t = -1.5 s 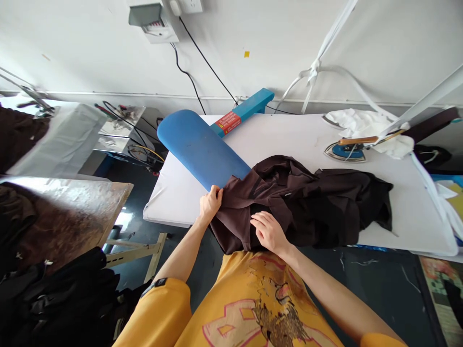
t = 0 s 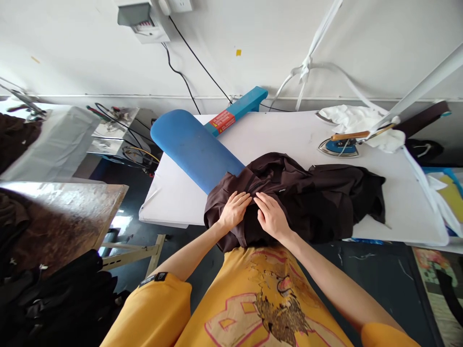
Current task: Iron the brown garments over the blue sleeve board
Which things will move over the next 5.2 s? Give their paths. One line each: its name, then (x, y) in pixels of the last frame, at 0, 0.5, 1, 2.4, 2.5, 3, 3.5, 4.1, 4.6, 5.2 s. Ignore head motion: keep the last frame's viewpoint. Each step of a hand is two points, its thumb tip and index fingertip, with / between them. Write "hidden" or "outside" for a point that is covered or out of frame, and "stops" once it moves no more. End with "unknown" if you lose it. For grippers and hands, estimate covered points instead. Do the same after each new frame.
dark brown garment: (291, 200) (291, 200) (291, 201) (261, 193) (261, 192) (261, 191) (265, 193) (271, 193) (276, 195) (276, 194)
left hand: (246, 205)/(254, 198) (241, 215)/(251, 203) (240, 217)/(249, 205) (211, 195)/(208, 200) (210, 193)/(207, 200) (218, 188)/(217, 189) (219, 186)/(218, 193) (218, 186)/(217, 190) (246, 217)/(253, 202) (238, 222)/(246, 209)
right hand: (261, 211)/(253, 199) (259, 217)/(252, 204) (264, 218)/(258, 204) (224, 212)/(220, 200) (224, 212)/(219, 200) (223, 212)/(218, 200) (227, 212)/(223, 198) (249, 219)/(247, 201) (250, 219)/(248, 203) (248, 216)/(248, 198)

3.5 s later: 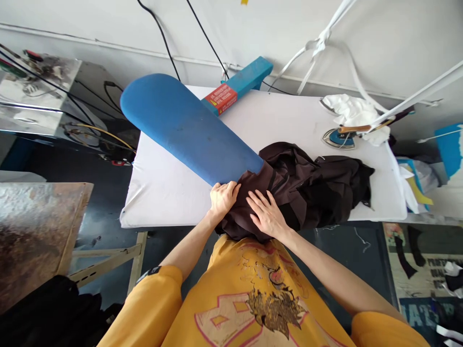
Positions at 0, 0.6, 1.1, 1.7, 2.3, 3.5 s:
left hand: (239, 184)/(236, 191) (238, 183)/(235, 188) (274, 217)/(279, 200) (264, 222)/(272, 208) (257, 224)/(266, 214) (222, 195)/(219, 204)
right hand: (253, 213)/(247, 198) (275, 218)/(276, 200) (277, 219)/(276, 202) (274, 215)/(275, 197) (248, 186)/(243, 175) (231, 209)/(231, 187)

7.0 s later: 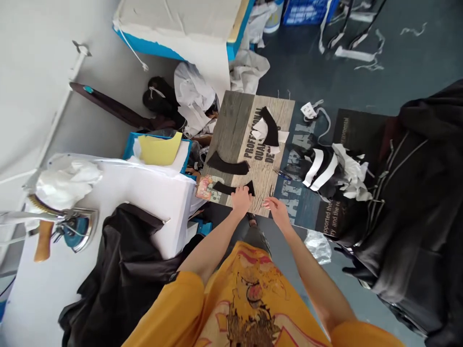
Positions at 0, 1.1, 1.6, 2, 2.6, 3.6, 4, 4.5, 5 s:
small translucent gray interfacing strip: hidden (248, 194) (247, 194) (242, 194) (244, 194) (116, 217) outside outside outside
left hand: (250, 194)/(250, 192) (244, 193)/(247, 194) (241, 193)/(245, 193) (240, 193)/(244, 194) (240, 193)/(243, 193) (113, 227)/(119, 227) outside outside outside
right hand: (269, 201)/(263, 200) (249, 189)/(249, 195) (248, 189)/(250, 195) (243, 192)/(246, 194) (243, 192)/(251, 197) (226, 183)/(229, 184) outside/(31, 346) outside outside

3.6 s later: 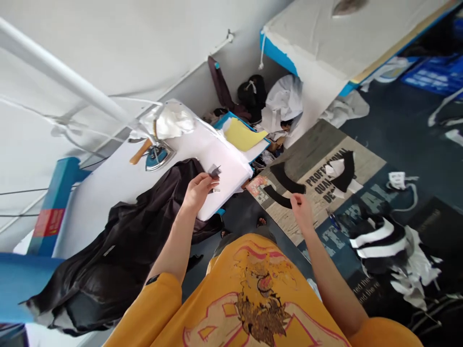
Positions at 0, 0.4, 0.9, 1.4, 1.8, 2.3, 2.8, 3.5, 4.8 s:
dark brown garment: (130, 246) (130, 246) (130, 246) (130, 246) (133, 240) (154, 227) (150, 233) (155, 236) (155, 234)
small translucent gray interfacing strip: (214, 173) (157, 227) outside outside hidden hidden hidden hidden hidden
left hand: (212, 178)/(209, 180) (152, 237)/(160, 233) outside outside outside outside/(51, 345) outside (48, 309)/(57, 306) (34, 324)/(45, 315)
right hand: (289, 196)/(287, 197) (158, 234)/(164, 226) outside outside outside/(50, 345) (51, 318)/(69, 316) (58, 317)/(70, 319) (54, 337)/(53, 325) (58, 328)/(61, 308)

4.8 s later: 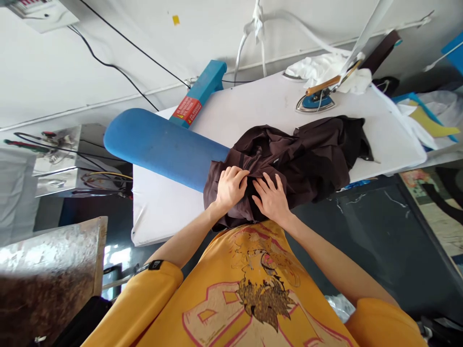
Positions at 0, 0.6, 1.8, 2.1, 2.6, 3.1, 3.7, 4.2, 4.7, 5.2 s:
dark brown garment: (288, 169) (287, 169) (286, 168) (286, 167) (285, 167) (284, 167) (284, 169) (285, 168) (277, 172) (279, 171)
left hand: (247, 179)/(250, 177) (249, 204)/(245, 188) (242, 199)/(238, 185) (236, 198)/(232, 183) (202, 197)/(200, 192) (194, 180)/(197, 183) (203, 175)/(201, 180) (203, 208)/(204, 209) (175, 188)/(178, 192) (213, 172)/(211, 171)

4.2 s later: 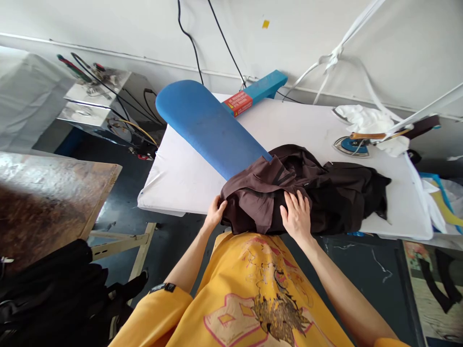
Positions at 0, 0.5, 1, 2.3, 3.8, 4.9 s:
left hand: (226, 199)/(224, 199) (212, 170)/(211, 175) (253, 170)/(250, 169) (262, 196)/(257, 187) (273, 206)/(274, 193) (262, 206)/(260, 190)

